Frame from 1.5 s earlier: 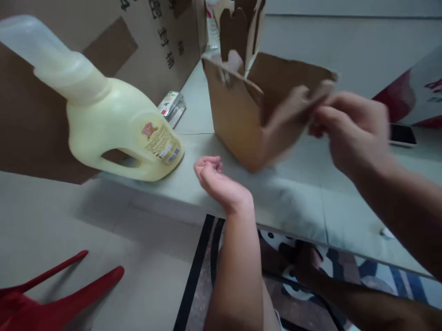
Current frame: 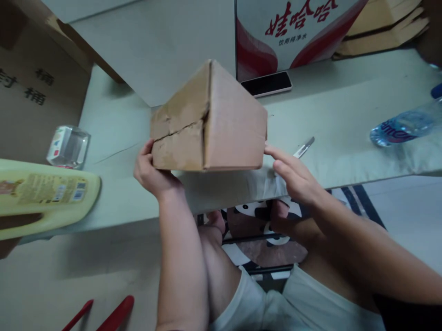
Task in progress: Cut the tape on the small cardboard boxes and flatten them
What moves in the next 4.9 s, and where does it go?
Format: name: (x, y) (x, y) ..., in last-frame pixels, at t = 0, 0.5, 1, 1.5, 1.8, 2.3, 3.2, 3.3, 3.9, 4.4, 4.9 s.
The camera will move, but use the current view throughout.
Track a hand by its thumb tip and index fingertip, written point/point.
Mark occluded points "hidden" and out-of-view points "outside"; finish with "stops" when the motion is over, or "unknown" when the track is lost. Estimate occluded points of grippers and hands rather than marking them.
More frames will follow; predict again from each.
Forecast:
small brown cardboard box: (209, 120) (251, 116) (237, 150) (233, 163) stops
white utility knife: (299, 153) (299, 153) (299, 153) (299, 153) (299, 153) (304, 124) (327, 129) (323, 131) (315, 133) (307, 146) (319, 134)
left hand: (150, 154)/(151, 142) (207, 139)/(232, 163) (174, 136)/(168, 126) (183, 143)/(187, 135) (183, 142)/(186, 134) (185, 146)/(186, 133) (186, 146)/(187, 134) (186, 145)/(187, 134) (183, 140)/(186, 135) stops
right hand: (272, 160)/(254, 154) (291, 171)/(280, 129) (281, 168)/(271, 161) (299, 140)/(290, 137) (288, 158)/(291, 156) (311, 136)/(315, 122) (325, 123)/(303, 117) (335, 121)/(303, 117) (328, 128)/(301, 128) (318, 135)/(301, 139) (330, 125)/(312, 130)

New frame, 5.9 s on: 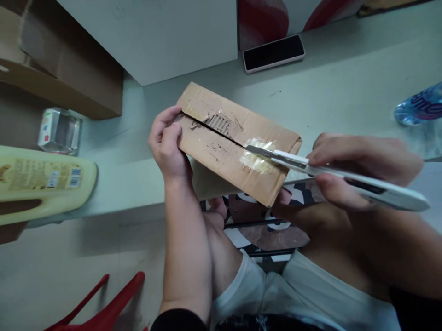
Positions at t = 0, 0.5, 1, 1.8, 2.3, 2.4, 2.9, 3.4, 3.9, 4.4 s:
white utility knife: (338, 177) (337, 193) (336, 188) (335, 196) (350, 192) (352, 194) (352, 195) (360, 200) (353, 195) (385, 191)
left hand: (176, 120)/(178, 111) (175, 119)/(177, 113) (175, 119)/(178, 112) (178, 120)/(179, 113) (177, 120)/(178, 112) (177, 119)/(178, 112) (177, 120)/(178, 113) (177, 121)/(179, 114) (179, 129)/(180, 112) (182, 130)/(182, 112)
right hand: (308, 178)/(307, 175) (297, 187)/(304, 189) (304, 185)/(302, 186) (292, 186)/(297, 186) (319, 180)/(315, 193) (318, 177)/(317, 191) (319, 187)/(319, 200) (316, 182)/(317, 198) (301, 187)/(309, 197) (322, 182)/(332, 197)

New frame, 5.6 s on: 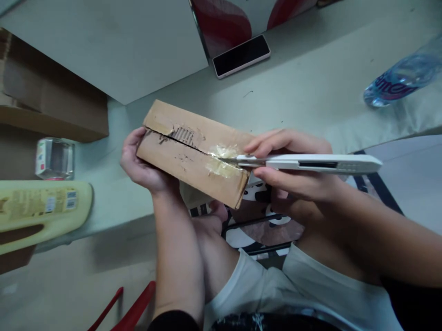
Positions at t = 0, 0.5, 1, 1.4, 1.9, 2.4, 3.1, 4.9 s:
small brown cardboard box: (197, 154) (193, 160) (193, 159) (194, 161) (199, 158) (200, 158) (198, 153) (173, 190)
white utility knife: (304, 163) (308, 153) (299, 168) (301, 175) (308, 162) (310, 172) (321, 179) (259, 131)
left hand: (127, 146)/(142, 134) (120, 156)/(142, 151) unknown
right hand: (252, 176)/(257, 167) (253, 174)/(257, 150) (258, 182)/(256, 167) (255, 187)/(240, 168) (277, 175)/(256, 160) (256, 182)/(243, 172) (274, 175)/(258, 153) (244, 186)/(225, 148)

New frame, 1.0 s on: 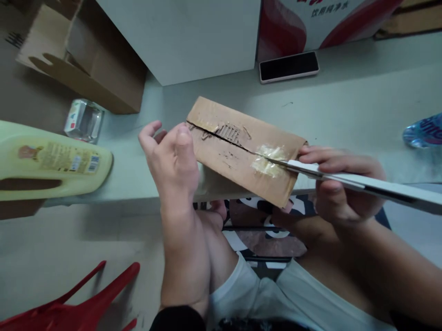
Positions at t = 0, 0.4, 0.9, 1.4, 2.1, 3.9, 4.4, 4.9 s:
small brown cardboard box: (245, 151) (245, 153) (250, 151) (247, 151) (253, 146) (206, 176) (220, 171) (264, 142)
white utility knife: (356, 183) (355, 191) (371, 179) (364, 190) (378, 199) (308, 140) (308, 140) hidden
right hand: (314, 187)/(314, 172) (307, 191)/(300, 169) (345, 184)/(321, 165) (310, 187)/(296, 175) (332, 184)/(323, 159) (278, 188)/(264, 148) (288, 183)/(271, 138) (310, 159)/(331, 114)

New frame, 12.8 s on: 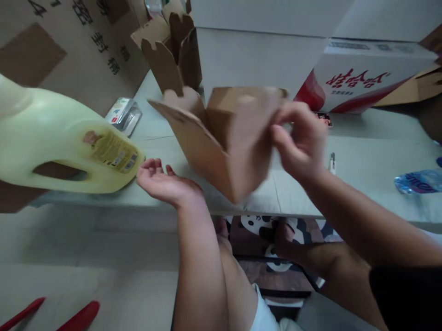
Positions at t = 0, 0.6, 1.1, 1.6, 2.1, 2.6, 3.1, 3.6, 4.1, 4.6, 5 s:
small brown cardboard box: (221, 138) (273, 185) (279, 179) (271, 179) (259, 178) (258, 179) (281, 142) (294, 156) (282, 164) (275, 186) (278, 185)
right hand: (272, 129)/(269, 134) (352, 179)/(363, 158) (388, 190)/(369, 177) (378, 182)/(366, 159) (347, 173)/(318, 173) (347, 172)/(320, 169) (348, 185)/(352, 151) (372, 182)/(369, 157) (355, 197)/(354, 184) (365, 193)/(360, 177) (384, 213)/(372, 179)

